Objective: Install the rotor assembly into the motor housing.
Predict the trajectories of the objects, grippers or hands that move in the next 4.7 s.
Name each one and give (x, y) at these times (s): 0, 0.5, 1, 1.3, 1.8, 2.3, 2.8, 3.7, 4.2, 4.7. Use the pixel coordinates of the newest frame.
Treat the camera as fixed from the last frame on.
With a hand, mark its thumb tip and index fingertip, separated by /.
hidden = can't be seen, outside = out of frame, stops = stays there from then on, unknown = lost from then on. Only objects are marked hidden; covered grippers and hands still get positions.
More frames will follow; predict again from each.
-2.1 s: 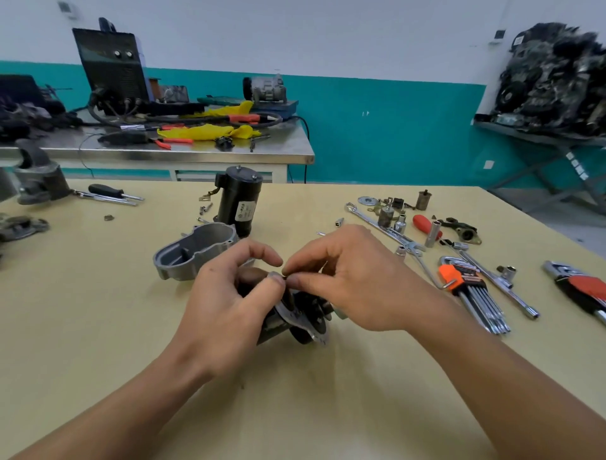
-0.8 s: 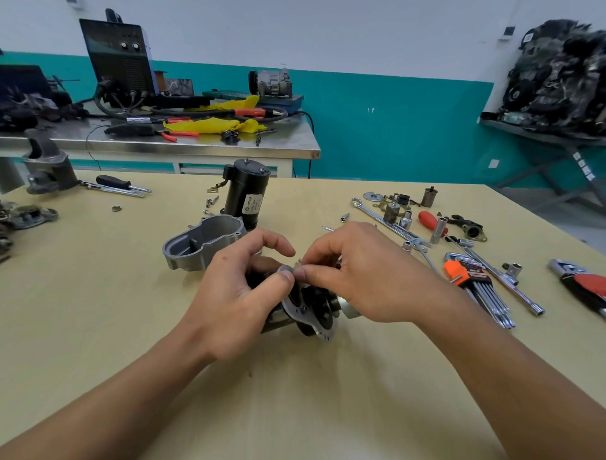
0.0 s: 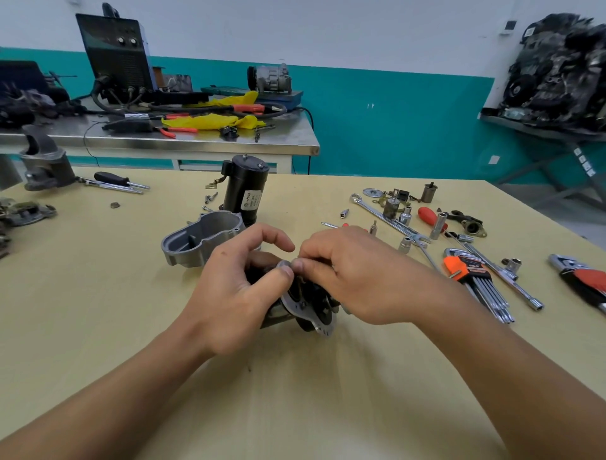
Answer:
starter drive assembly with pinion shaft and solenoid: (305, 304) (304, 305) (305, 304) (305, 304) (305, 304) (305, 304) (308, 304) (322, 305) (338, 317) (333, 327)
red-handled ratchet wrench: hidden hidden hidden hidden hidden hidden hidden (382, 279) (349, 261) (404, 262)
left hand: (289, 268)/(295, 251) (290, 268)/(297, 250) (290, 269)/(295, 251) (291, 267)/(297, 251) (289, 268)/(296, 251) (293, 267)/(299, 249) (293, 274)/(300, 256) (291, 307)/(319, 276) (306, 335)/(346, 297) (336, 264)/(336, 273)
right hand: (290, 259)/(314, 287) (292, 264)/(307, 285) (290, 262)/(307, 285) (296, 269)/(295, 279) (292, 255)/(315, 288) (290, 256)/(308, 287) (295, 260)/(303, 279) (382, 237)/(382, 241) (351, 262)/(352, 269) (374, 231)/(377, 253)

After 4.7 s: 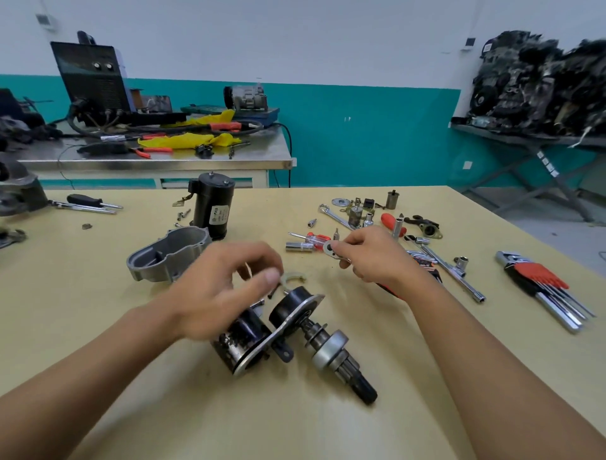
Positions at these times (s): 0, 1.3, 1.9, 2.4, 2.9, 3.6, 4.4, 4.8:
starter drive assembly with pinion shaft and solenoid: (289, 330) (289, 330) (289, 330) (289, 330) (289, 330) (296, 325) (284, 289) (274, 295)
red-handled ratchet wrench: (360, 266) (396, 251) (386, 248) (379, 243) (371, 246) (369, 257) (392, 244) (350, 255)
chrome screwdriver bit socket: (336, 235) (337, 238) (359, 201) (352, 199) (345, 199) (333, 213) (348, 202) (311, 218)
left hand: (279, 269)/(285, 277) (344, 256)/(345, 241) (355, 204)/(359, 206) (344, 200)/(354, 202) (338, 201)/(348, 204) (303, 375)/(304, 258) (275, 275)/(305, 279) (257, 279)/(280, 291)
right hand: (331, 238)/(336, 258) (388, 208)/(378, 217) (377, 202)/(366, 211) (375, 190)/(367, 203) (359, 193)/(351, 210) (342, 201)/(336, 207) (365, 183)/(346, 188) (294, 228)/(311, 221)

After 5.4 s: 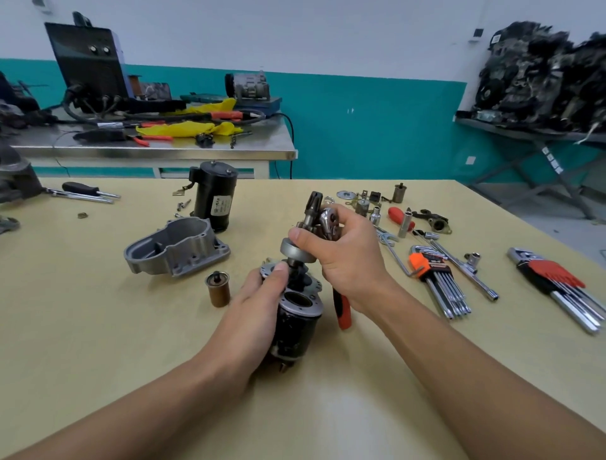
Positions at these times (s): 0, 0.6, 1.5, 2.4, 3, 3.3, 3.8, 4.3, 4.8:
starter drive assembly with pinion shaft and solenoid: (296, 294) (302, 285) (293, 278) (300, 285) stops
red-handled ratchet wrench: (336, 275) (346, 286) (404, 265) (371, 288) (365, 273) (360, 272) (339, 262) (341, 253) (345, 266)
left hand: (283, 261)/(297, 266) (342, 312)/(318, 234) (310, 287)/(298, 253) (330, 312)/(306, 270) (320, 309)/(283, 298) (322, 310)/(282, 300) (324, 308)/(283, 299) (320, 307)/(281, 299) (319, 306)/(282, 300)
right hand: (289, 231)/(305, 220) (297, 234)/(309, 227) (356, 200)/(359, 210) (316, 275)/(335, 280) (321, 269)/(310, 262) (319, 270)/(306, 259) (313, 269)/(305, 262) (322, 265)/(312, 265) (319, 271)/(308, 268)

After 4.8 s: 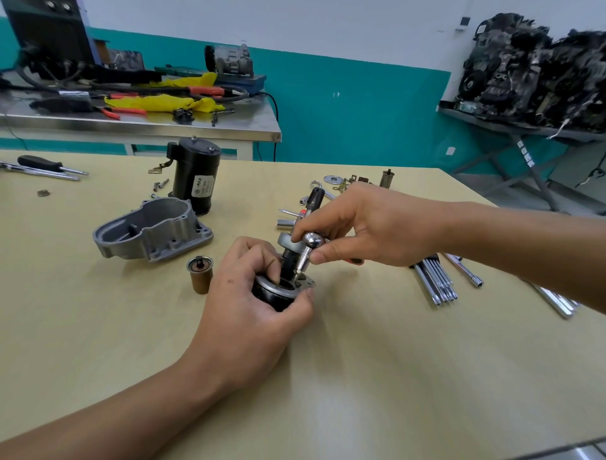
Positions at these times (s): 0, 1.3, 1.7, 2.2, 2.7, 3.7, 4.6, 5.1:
red-handled ratchet wrench: (339, 251) (369, 256) (334, 244) (340, 253) (338, 251) (327, 241) (328, 241) (380, 270)
chrome screwdriver bit socket: (303, 261) (309, 244) (305, 258) (303, 259) (304, 259) (304, 259) (303, 260) (306, 252)
left hand: (313, 293)/(272, 287) (306, 289)/(267, 271) stops
right hand: (311, 256)/(300, 253) (313, 237)/(315, 244) (309, 254)/(304, 253) (311, 254)/(307, 256) (314, 254)/(304, 253) (310, 252)/(297, 247) (312, 254)/(285, 242) (307, 239)/(329, 252)

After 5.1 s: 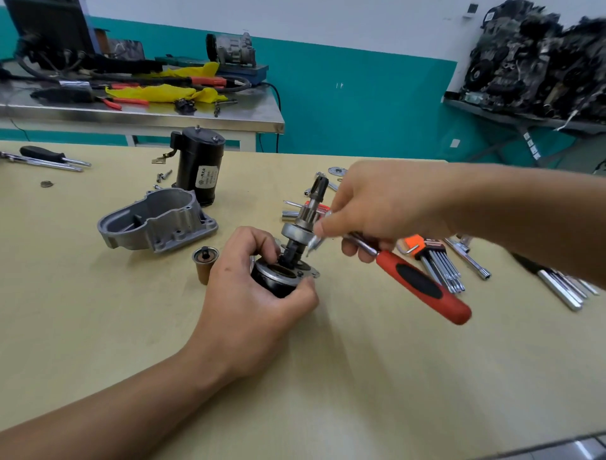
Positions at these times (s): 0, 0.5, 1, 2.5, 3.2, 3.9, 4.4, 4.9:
red-handled ratchet wrench: (388, 261) (336, 233) (336, 232) (331, 231) (364, 256) (353, 246) (334, 234) (344, 247)
chrome screwdriver bit socket: (313, 243) (311, 250) (312, 251) (310, 250) (313, 256) (309, 250) (311, 252) (313, 253)
right hand: (314, 230)/(337, 243) (318, 247)/(310, 243) (321, 247)/(297, 237) (317, 244)/(297, 238) (316, 249)/(310, 249) (316, 244)/(305, 244) (319, 250)/(295, 238) (317, 249)/(294, 240)

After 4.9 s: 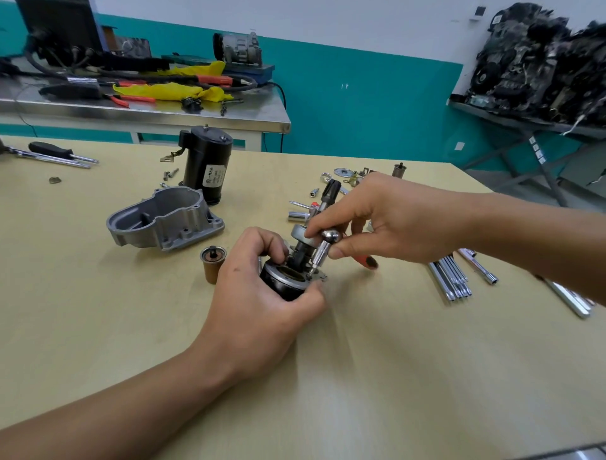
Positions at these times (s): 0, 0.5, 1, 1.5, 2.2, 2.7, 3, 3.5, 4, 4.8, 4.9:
starter drive assembly with pinion shaft and solenoid: (295, 263) (295, 262) (295, 262) (294, 271) (294, 271) (296, 270) (295, 272) (294, 269) (291, 268) (291, 277) (289, 275)
red-handled ratchet wrench: (353, 249) (374, 245) (356, 244) (372, 262) (347, 240) (389, 269) (349, 239) (386, 284) (390, 284) (319, 239) (318, 239)
chrome screwdriver bit socket: (321, 254) (318, 232) (319, 252) (319, 255) (320, 257) (320, 258) (322, 259) (321, 257) (318, 256) (314, 266) (312, 264)
left hand: (320, 283)/(282, 261) (320, 282)/(283, 260) (320, 282)/(282, 262) (323, 284)/(315, 271) (323, 279)/(319, 277) (323, 284)/(316, 284) (325, 285)/(318, 286) (321, 281)/(312, 282) (317, 279)/(312, 280) (324, 285)/(320, 281) (320, 281)/(310, 275)
right hand: (326, 251)/(302, 241) (326, 230)/(318, 226) (335, 248)/(312, 235) (327, 252)/(309, 239) (335, 252)/(306, 236) (313, 241)/(334, 255) (333, 263)/(307, 240) (306, 224)/(313, 247) (333, 241)/(312, 248) (299, 245)/(299, 246) (301, 247)/(301, 249)

